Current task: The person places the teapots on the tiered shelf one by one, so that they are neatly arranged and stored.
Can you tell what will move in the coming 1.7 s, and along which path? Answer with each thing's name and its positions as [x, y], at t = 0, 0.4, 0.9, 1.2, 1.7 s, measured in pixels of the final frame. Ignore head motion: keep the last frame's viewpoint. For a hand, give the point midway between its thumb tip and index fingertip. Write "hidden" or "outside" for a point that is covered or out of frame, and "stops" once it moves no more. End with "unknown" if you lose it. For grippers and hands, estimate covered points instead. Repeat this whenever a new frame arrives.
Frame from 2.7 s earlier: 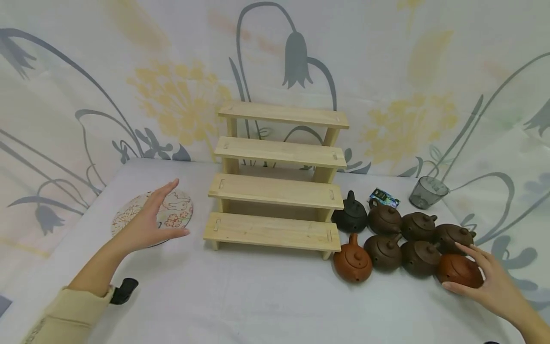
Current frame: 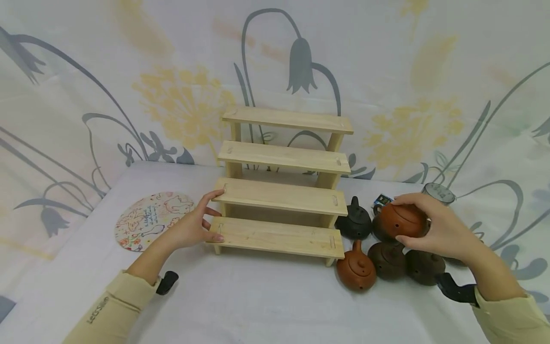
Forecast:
red-brown clay teapot: [400, 221] [376, 207] [344, 189] [320, 170] [283, 136]
right hand: [395, 222] [372, 208] [339, 191] [316, 172] [280, 138]

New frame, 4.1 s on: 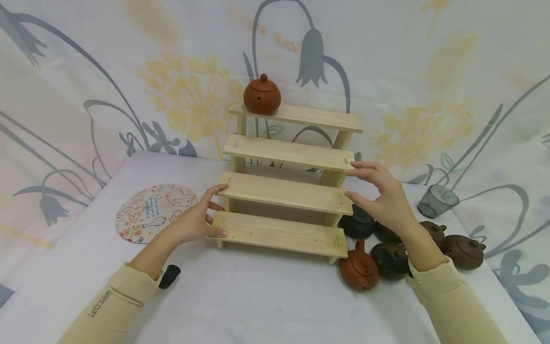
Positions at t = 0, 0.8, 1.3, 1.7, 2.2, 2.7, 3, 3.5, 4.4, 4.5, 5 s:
dark brown clay teapot: hidden [427, 268] [427, 268] [427, 268] [427, 268] [427, 268] [429, 266] [430, 267] [432, 236] [428, 230] [401, 199]
right hand: [349, 184] [390, 222] [413, 240] [422, 251] [429, 264] [427, 258] [426, 257] [428, 255] [430, 224] [425, 218] [400, 190]

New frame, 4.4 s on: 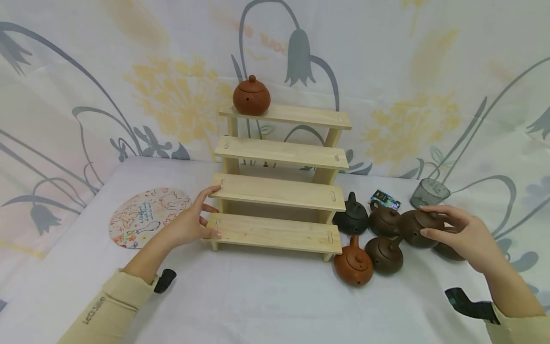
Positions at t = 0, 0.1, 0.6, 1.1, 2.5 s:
dark brown clay teapot: [419, 228] [415, 223] [388, 194] [363, 165] [320, 107]
right hand: [420, 218] [416, 212] [390, 185] [364, 155] [326, 97]

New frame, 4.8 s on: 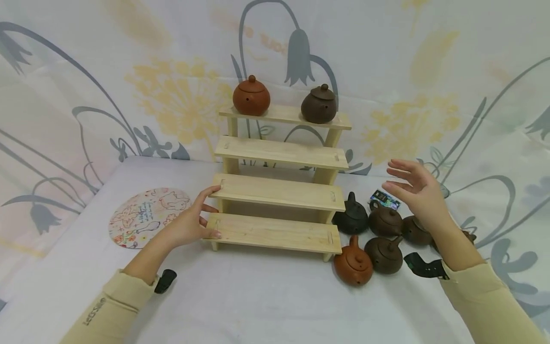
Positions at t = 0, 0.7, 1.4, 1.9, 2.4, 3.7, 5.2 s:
brown clay teapot: hidden [447, 244] [447, 244] [447, 244] hidden hidden [400, 194]
right hand: [388, 174] [423, 200] [453, 227] [465, 234] unknown

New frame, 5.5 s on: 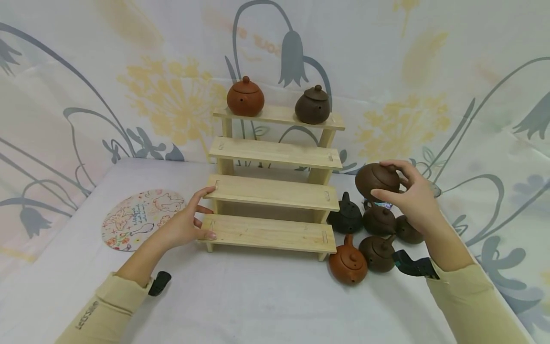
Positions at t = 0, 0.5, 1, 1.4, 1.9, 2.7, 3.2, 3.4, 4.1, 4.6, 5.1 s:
brown clay teapot: [377, 182] [339, 168] [305, 159] [277, 152] [252, 145] [241, 140] stops
right hand: [376, 175] [338, 161] [304, 152] [274, 145] [246, 138] [242, 134] [274, 140] [291, 155] [330, 187] [362, 202] [392, 213]

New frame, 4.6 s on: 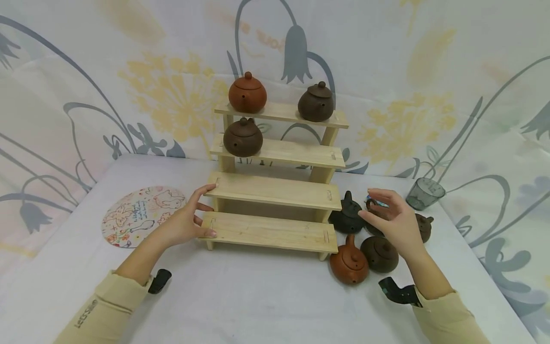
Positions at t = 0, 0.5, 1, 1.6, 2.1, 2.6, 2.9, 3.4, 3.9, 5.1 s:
dark brown clay teapot: [422, 227] [422, 227] [422, 227] [422, 227] [417, 230] [417, 231] [421, 228] [417, 211] [397, 190] [349, 156]
right hand: [365, 201] [395, 213] [424, 225] [419, 220] [414, 221] [416, 223] [423, 219] [419, 202] [400, 182] [353, 146]

